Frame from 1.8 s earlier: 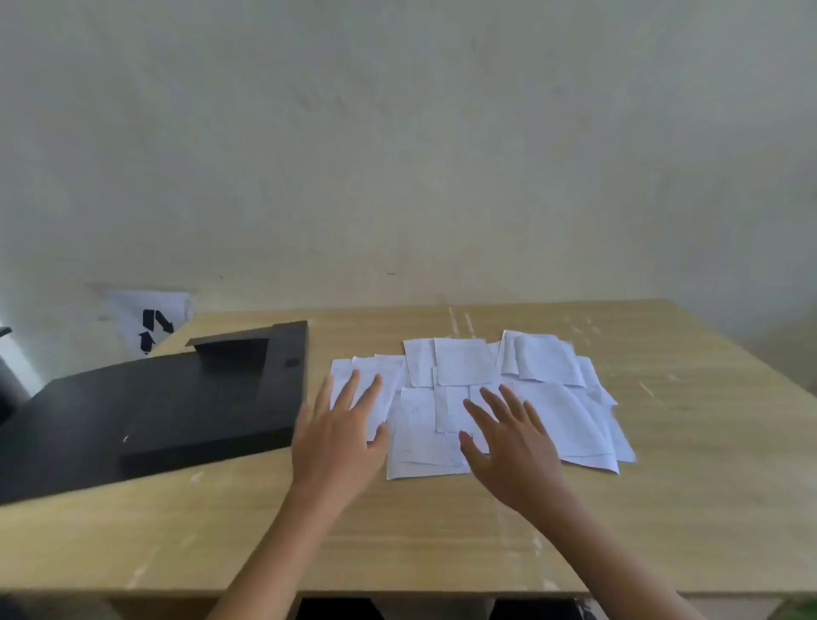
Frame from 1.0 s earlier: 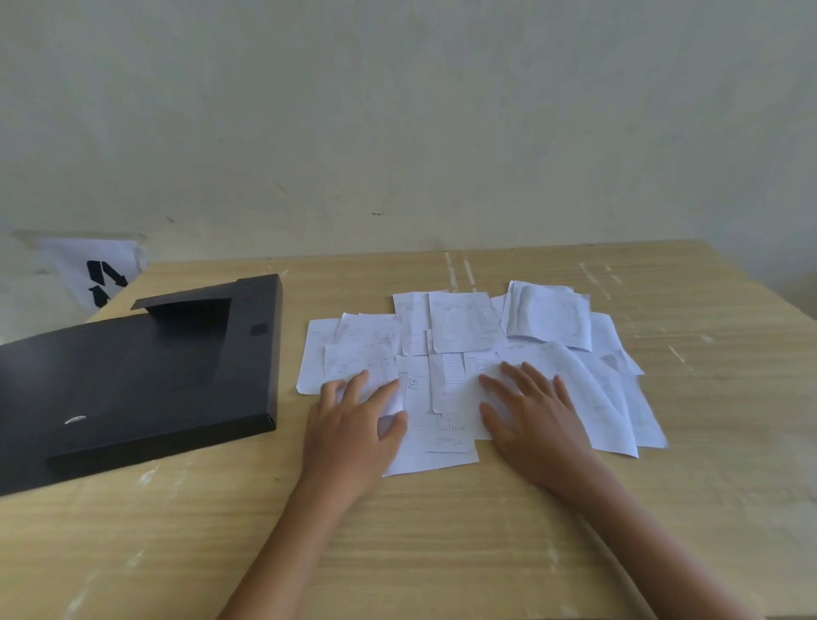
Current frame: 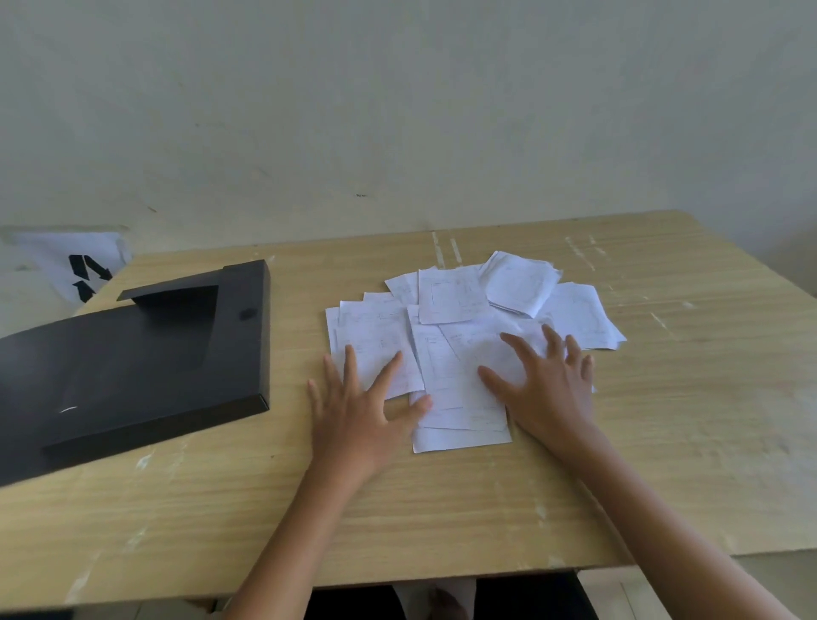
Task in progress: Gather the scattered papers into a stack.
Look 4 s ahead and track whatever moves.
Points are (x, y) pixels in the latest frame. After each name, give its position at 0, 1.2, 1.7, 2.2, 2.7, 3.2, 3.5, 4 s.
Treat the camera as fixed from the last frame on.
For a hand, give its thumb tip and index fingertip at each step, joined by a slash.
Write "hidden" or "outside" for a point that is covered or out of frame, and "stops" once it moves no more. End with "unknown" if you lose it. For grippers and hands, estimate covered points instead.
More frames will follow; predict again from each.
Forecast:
pile of white paper slips: (462, 343) (464, 340) (472, 338) stops
left hand: (426, 394)/(398, 350) (404, 384)/(383, 349) (416, 368)/(395, 344) (407, 341)/(408, 320) (430, 365)/(427, 350) (432, 369)/(414, 347) (425, 371)/(408, 345) (433, 379)/(440, 357)
right hand: (484, 368)/(505, 334) (488, 378)/(502, 352) (525, 354)/(522, 334) (513, 351)/(515, 329) (517, 339)/(515, 332) (506, 340)/(518, 341) (499, 338)/(508, 335) (499, 319)/(525, 312)

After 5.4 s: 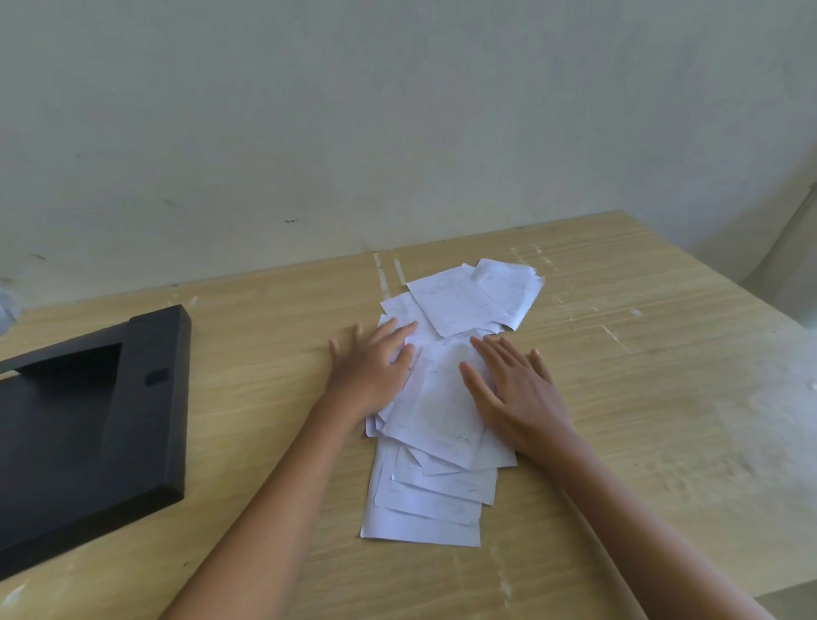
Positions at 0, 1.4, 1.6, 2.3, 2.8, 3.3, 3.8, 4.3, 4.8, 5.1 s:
pile of white paper slips: (442, 390) (430, 389) (431, 389) (427, 394) (433, 395) (437, 400) (435, 417) (440, 417) (430, 418) (433, 419)
left hand: (409, 341)/(415, 321) (337, 363)/(329, 362) (335, 362)/(321, 348) (349, 403)/(364, 364) (351, 409)/(406, 386) (409, 390)/(372, 347) (393, 372)/(363, 343) (388, 391)/(375, 358) (425, 466)/(393, 450) (404, 419)/(379, 421)
right hand: (467, 365)/(473, 333) (447, 396)/(451, 362) (448, 397)/(450, 361) (454, 355)/(449, 343) (471, 318)/(467, 309) (480, 301)/(471, 313) (449, 321)/(442, 314) (500, 355)/(492, 340) (460, 420)/(485, 401) (457, 434)/(513, 421)

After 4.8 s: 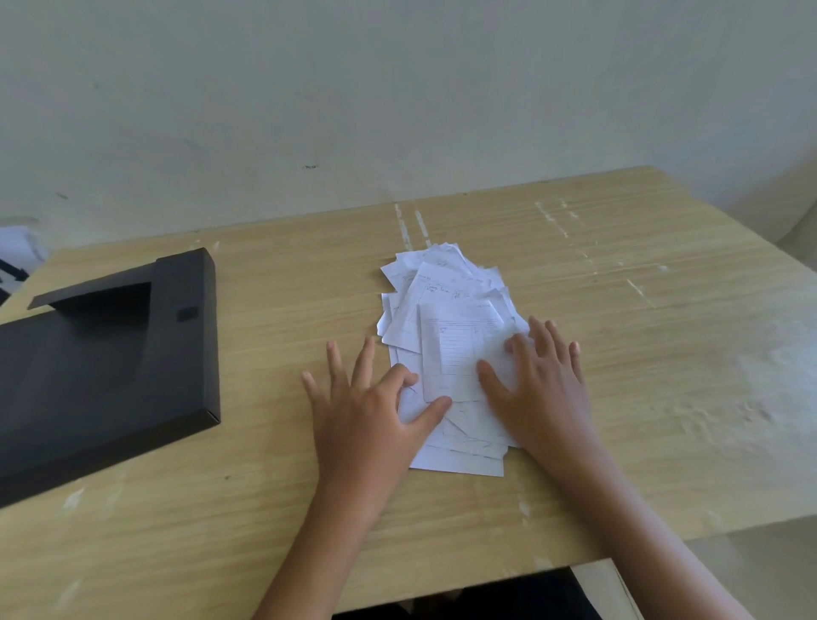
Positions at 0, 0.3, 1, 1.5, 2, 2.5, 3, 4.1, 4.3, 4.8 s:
pile of white paper slips: (453, 360) (457, 360) (459, 359) (452, 359) (467, 354) (463, 350) (457, 352) (466, 338) (469, 335) (471, 344)
left hand: (449, 403)/(417, 389) (430, 357)/(405, 360) (447, 320)/(405, 318) (443, 317)/(421, 316) (449, 313)/(445, 280) (448, 307)/(442, 285) (438, 308)/(423, 294) (460, 292)/(453, 263) (466, 287)/(451, 255) (463, 297)/(423, 266)
right hand: (482, 364)/(506, 348) (480, 375)/(534, 367) (470, 338)/(523, 309) (470, 340)/(524, 309) (470, 338)/(524, 309) (471, 339)/(525, 309) (471, 337)/(526, 307) (472, 336)/(522, 307) (474, 334)/(519, 298) (481, 327)/(528, 291)

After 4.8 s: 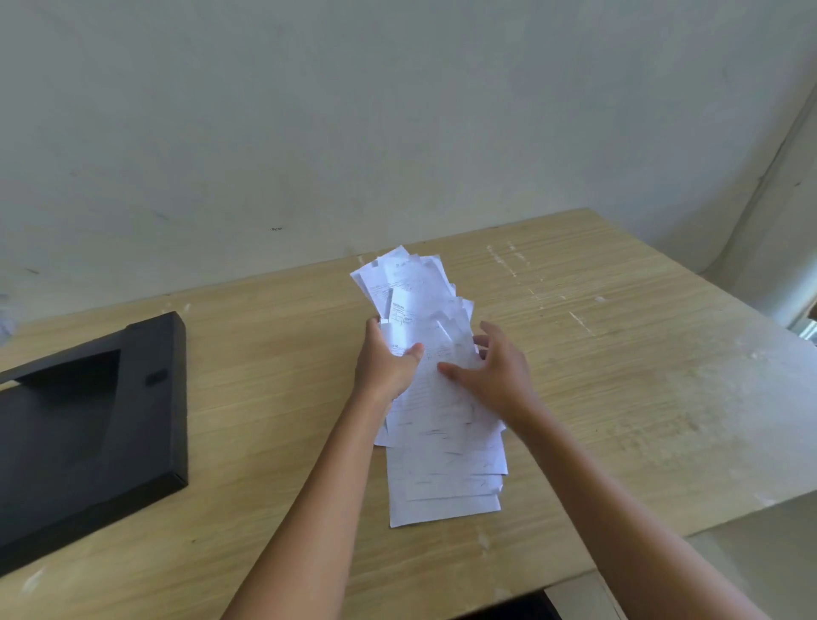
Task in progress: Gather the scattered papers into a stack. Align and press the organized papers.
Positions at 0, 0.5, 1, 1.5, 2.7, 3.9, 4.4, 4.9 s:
pile of white paper slips: (431, 384) (391, 377) (377, 394) (375, 392) (334, 290) (333, 314) (336, 323) (333, 317)
left hand: (420, 340)/(382, 313) (373, 336)/(339, 306) (357, 362)/(331, 332) (338, 353)/(330, 318) (322, 313)/(298, 261) (286, 391)/(285, 390) (298, 330)/(302, 318) (310, 333)/(294, 314)
right hand: (438, 367)/(479, 329) (450, 350)/(475, 340) (457, 340)/(466, 326) (388, 389)/(412, 359) (343, 342)/(362, 303) (346, 330)/(356, 304) (353, 334)/(356, 316) (336, 338)/(363, 297)

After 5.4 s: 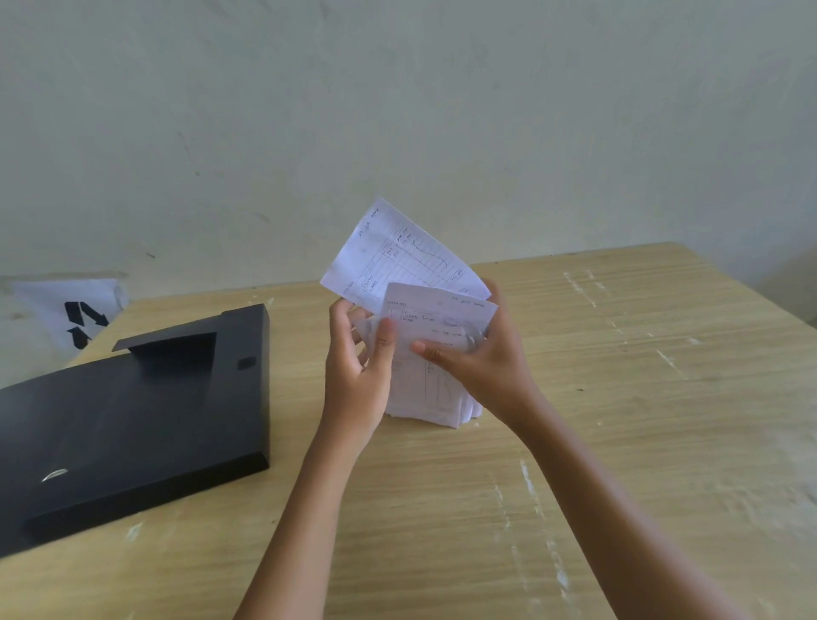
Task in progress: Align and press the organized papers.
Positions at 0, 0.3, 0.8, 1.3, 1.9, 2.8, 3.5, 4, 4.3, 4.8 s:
pile of white paper slips: (424, 332) (414, 346) (420, 359) (421, 358) (424, 355) (426, 366) (428, 367) (427, 378) (418, 367) (429, 360)
left hand: (390, 316)/(372, 292) (346, 294)/(360, 307) (367, 311)/(401, 319) (406, 362)/(400, 345) (387, 340)/(370, 306) (468, 344)/(460, 310) (419, 360)/(411, 354) (418, 365)/(409, 361) (409, 353)/(400, 350) (403, 350)/(376, 325)
right hand: (414, 347)/(455, 287) (407, 360)/(452, 292) (411, 366)/(450, 305) (417, 377)/(428, 351) (429, 381)/(434, 363) (429, 365)/(433, 373) (439, 356)/(433, 353) (468, 310)/(465, 358) (427, 335)/(446, 287) (459, 355)/(459, 363)

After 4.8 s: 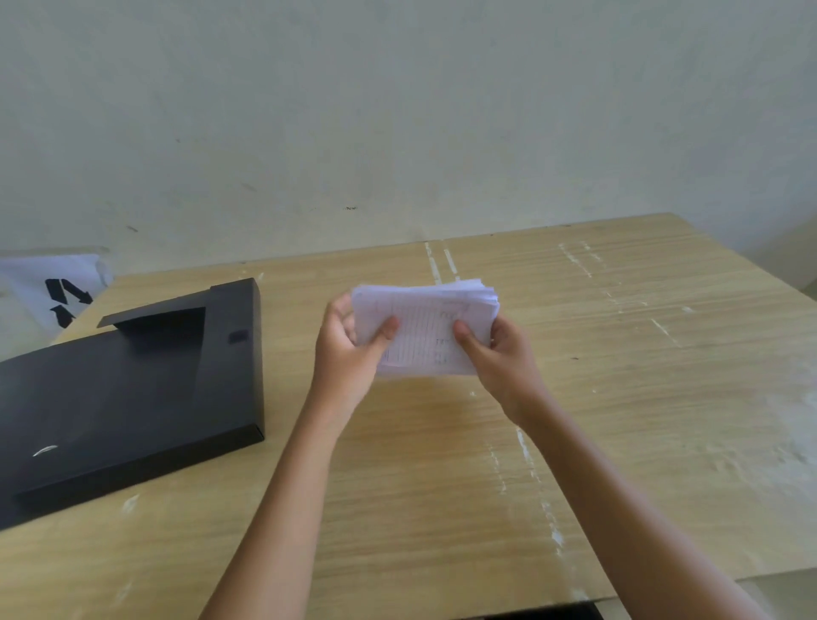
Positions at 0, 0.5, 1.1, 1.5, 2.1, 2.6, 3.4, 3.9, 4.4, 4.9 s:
pile of white paper slips: (425, 330) (427, 334) (424, 348) (429, 345) (421, 344) (427, 348) (428, 349) (427, 350) (425, 333) (434, 337)
left hand: (398, 319)/(370, 295) (394, 339)/(383, 336) (400, 355)/(375, 335) (436, 331)/(424, 298) (428, 338)/(453, 295) (417, 334)/(437, 335) (439, 335)/(444, 299) (429, 347)/(417, 309) (407, 336)/(409, 323) (440, 306)/(415, 246)
right hand: (455, 324)/(455, 333) (456, 337)/(465, 335) (453, 353)/(464, 361) (453, 353)/(464, 362) (444, 349)/(446, 348) (451, 337)/(446, 333) (450, 349)/(441, 343) (453, 348)/(452, 346) (432, 336)/(437, 324) (440, 355)/(438, 354)

